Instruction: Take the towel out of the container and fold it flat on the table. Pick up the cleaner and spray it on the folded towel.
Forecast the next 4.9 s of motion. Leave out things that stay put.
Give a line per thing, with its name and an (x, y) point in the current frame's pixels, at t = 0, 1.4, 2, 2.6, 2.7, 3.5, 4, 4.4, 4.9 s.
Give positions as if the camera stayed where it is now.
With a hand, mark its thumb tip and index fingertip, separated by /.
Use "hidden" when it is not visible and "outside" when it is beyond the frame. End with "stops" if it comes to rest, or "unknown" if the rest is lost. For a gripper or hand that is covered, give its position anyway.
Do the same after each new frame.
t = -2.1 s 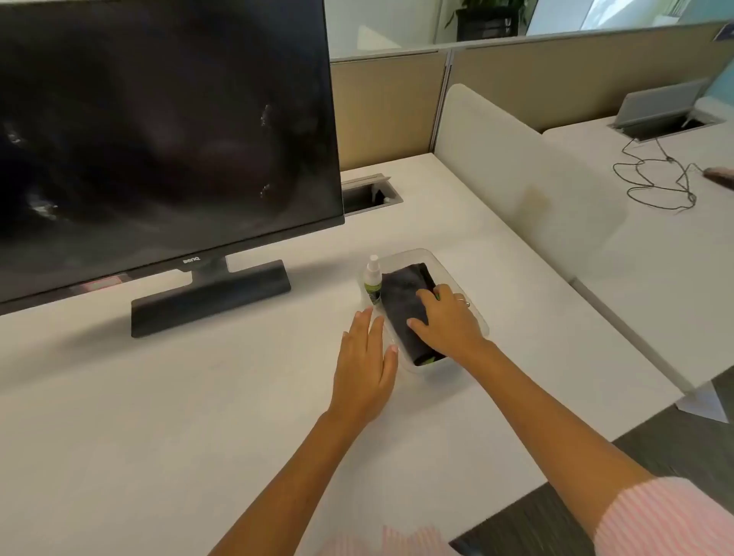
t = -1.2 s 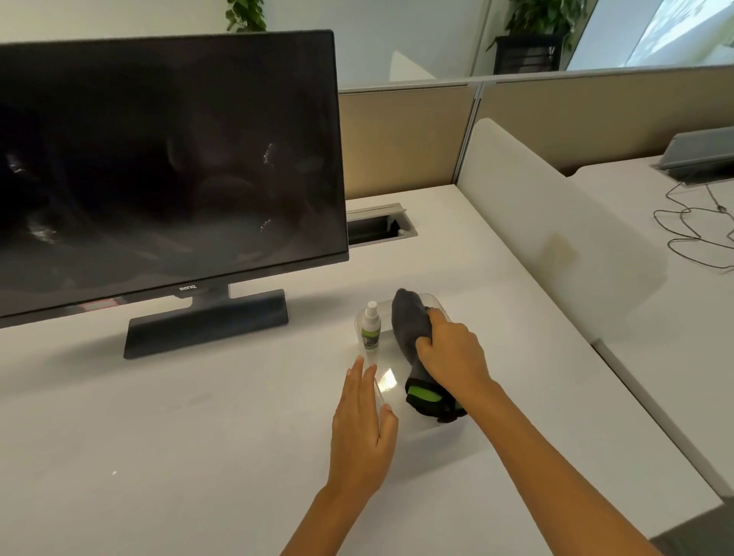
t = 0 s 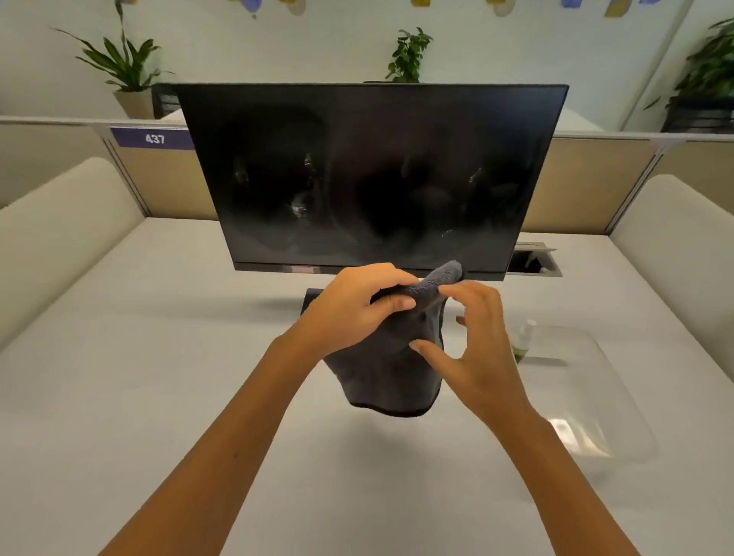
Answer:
dark gray and green towel: (388, 350) (330, 432) (345, 413) stops
small white spray bottle with green label: (522, 342) (522, 342) (522, 342) (522, 342) (522, 342) (534, 333) (465, 331) (400, 395) (387, 396)
left hand: (401, 296)/(413, 281) (296, 367)/(295, 349) (339, 435)/(333, 406) (348, 407)/(340, 377) (348, 407)/(340, 378) (347, 404)/(340, 386) (349, 405)/(343, 390) (366, 429)/(363, 392) (368, 428)/(374, 411)
right hand: (407, 337)/(431, 285) (374, 362)/(387, 337) (354, 423)/(368, 399) (367, 395)/(374, 375) (393, 375)/(393, 363) (538, 312)/(546, 320) (479, 300)/(484, 306) (414, 359)/(418, 362) (397, 366)/(398, 342)

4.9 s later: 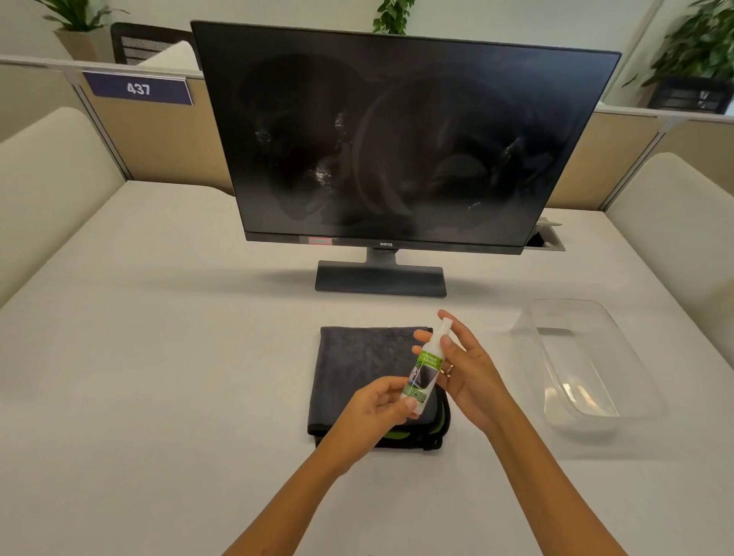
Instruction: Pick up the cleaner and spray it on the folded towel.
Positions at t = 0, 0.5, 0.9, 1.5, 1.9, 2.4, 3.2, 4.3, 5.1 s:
small white spray bottle with green label: (427, 367) (422, 369) (376, 362) (356, 357) (352, 335) (390, 328) (400, 326) (359, 317) (389, 358)
left hand: (416, 398)/(418, 382) (409, 400)/(420, 410) (359, 438)/(342, 405) (358, 442)/(339, 404) (359, 443)/(340, 406) (358, 444)/(339, 405) (358, 442)/(339, 403) (358, 441)/(338, 405) (345, 467)/(336, 421)
right hand: (442, 338)/(437, 315) (408, 341)/(418, 317) (371, 368)/(356, 332) (356, 363)/(334, 333) (351, 342)/(335, 311) (385, 337)/(378, 304) (392, 335)/(392, 299) (353, 325)/(354, 290) (384, 362)/(378, 326)

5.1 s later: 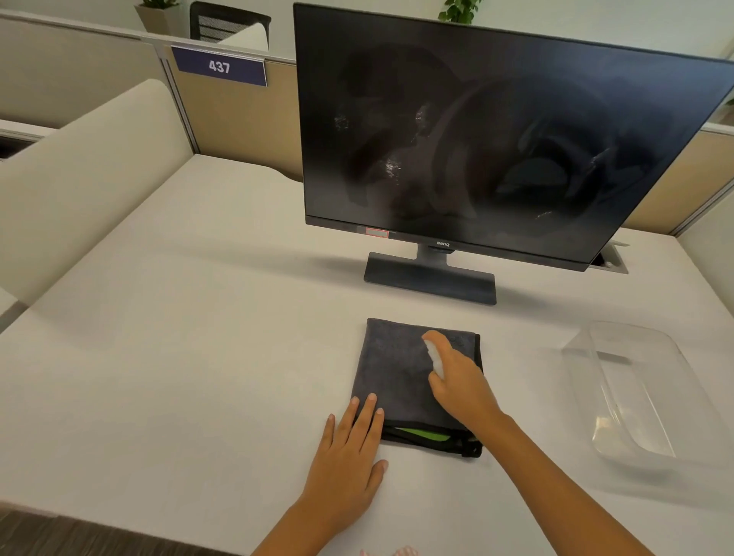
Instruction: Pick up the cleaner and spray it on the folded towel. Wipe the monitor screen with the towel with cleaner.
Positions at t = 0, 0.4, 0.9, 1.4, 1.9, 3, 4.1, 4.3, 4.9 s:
dark gray and green towel: (417, 385) (417, 385) (417, 385) (417, 385) (417, 385) (422, 387) (355, 261) (353, 193) (334, 94)
small white spray bottle with green label: (436, 359) (478, 335) (471, 376) (533, 351) (541, 350) stops
left hand: (382, 459)/(376, 412) (380, 451)/(373, 408) (381, 450)/(376, 408) (419, 430)/(398, 400) (421, 436)/(400, 397) (399, 430)/(401, 404) (290, 181)/(291, 153) (281, 87)/(284, 71) (271, 35)/(311, 52)
right hand: (432, 362)/(429, 326) (469, 343)/(477, 310) (458, 378)/(470, 351) (532, 336)/(540, 329) (547, 345)/(548, 331) (412, 325)/(410, 317) (389, 211)/(392, 218) (386, 159)/(393, 161) (320, 61)/(331, 48)

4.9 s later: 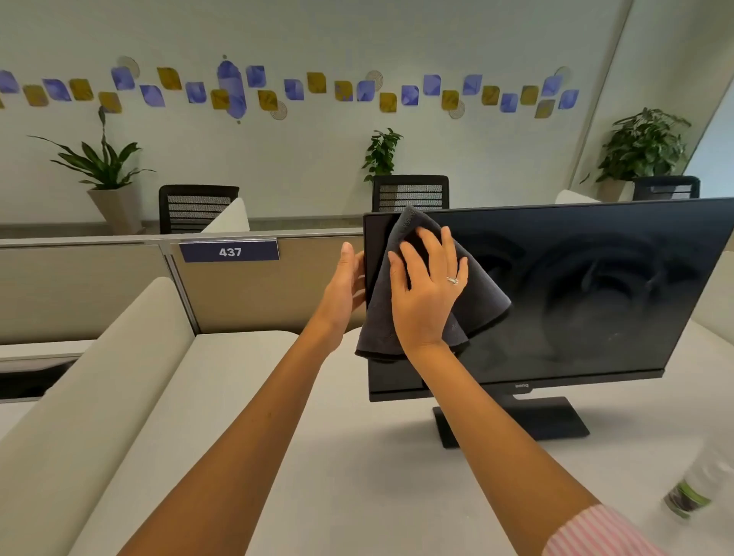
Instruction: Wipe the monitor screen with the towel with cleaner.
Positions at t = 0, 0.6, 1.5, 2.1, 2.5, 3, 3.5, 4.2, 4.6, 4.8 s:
dark gray and green towel: (430, 289) (431, 311) (427, 290) (427, 284) (475, 283) (500, 280) (509, 279) (634, 276) (573, 278) (612, 274)
left hand: (349, 245)/(382, 249) (349, 252)/(379, 249) (315, 240)/(376, 258) (323, 242)/(378, 259) (330, 244)/(380, 256) (367, 241)/(404, 249) (393, 214)/(373, 189) (510, 229)/(475, 197) (520, 237)/(490, 187) (551, 251)/(521, 200)
right hand: (395, 256)/(403, 243) (384, 303)/(392, 265) (376, 280)/(376, 236) (377, 267)/(376, 226) (443, 262)/(450, 217) (447, 262)/(447, 220) (460, 260)/(463, 218) (583, 254)/(595, 216) (506, 264)/(504, 226) (550, 258)/(561, 217)

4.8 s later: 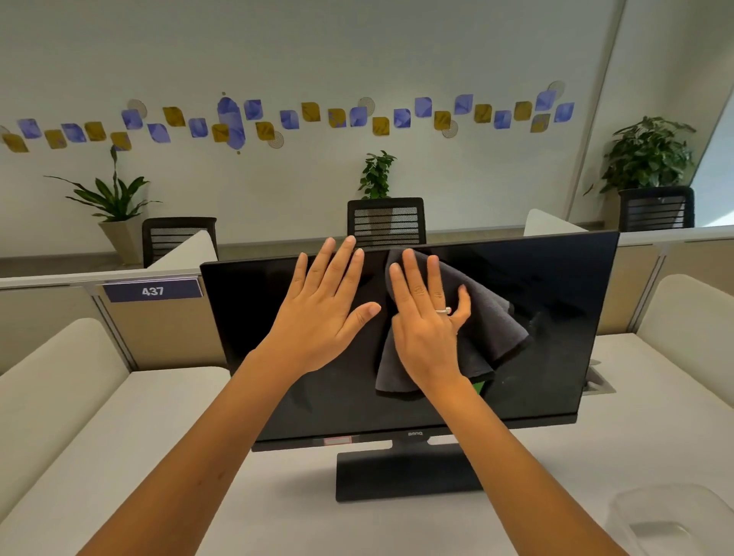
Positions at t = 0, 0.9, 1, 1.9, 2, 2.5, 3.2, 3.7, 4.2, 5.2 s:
dark gray and green towel: (447, 323) (518, 326) (522, 327) (594, 365) (594, 363) (611, 321) (605, 321) (590, 349) (566, 358) (568, 336)
left hand: (375, 301)/(357, 246) (442, 286)/(418, 239) (445, 286)/(419, 239) (459, 295)/(425, 241) (458, 296)/(424, 240) (458, 297)/(425, 240) (452, 297)/(424, 241) (453, 297)/(424, 241) (445, 293)/(422, 240) (442, 291)/(425, 237)
right hand: (404, 303)/(402, 262) (465, 303)/(466, 265) (471, 304)/(471, 266) (578, 324)/(595, 295) (580, 321)/(595, 293) (592, 279)/(606, 243) (606, 278)/(621, 243) (583, 305)/(612, 277) (522, 322)/(538, 287) (532, 299)/(560, 265)

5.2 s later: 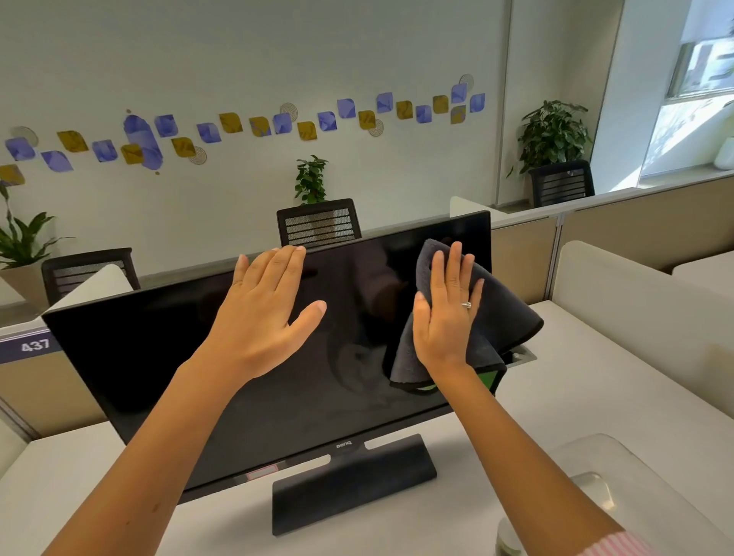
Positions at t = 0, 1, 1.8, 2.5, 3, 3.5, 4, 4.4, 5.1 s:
dark gray and green towel: (461, 319) (398, 376) (257, 370) (269, 431) (245, 361) (146, 400) (201, 474) (173, 445) (239, 431)
left hand: (318, 298)/(300, 243) (115, 312)/(137, 279) (57, 336)/(86, 290) (54, 335)/(90, 288) (27, 337)/(73, 307) outside/(89, 346) (8, 358)/(92, 347) (14, 372)/(98, 359) (27, 387)/(89, 363)
right hand: (425, 288)/(444, 251) (356, 364)/(350, 323) (204, 347)/(206, 304) (245, 401)/(248, 359) (209, 325)/(217, 283) (86, 386)/(72, 349) (161, 468)/(136, 437) (139, 427)/(114, 392) (217, 401)/(226, 365)

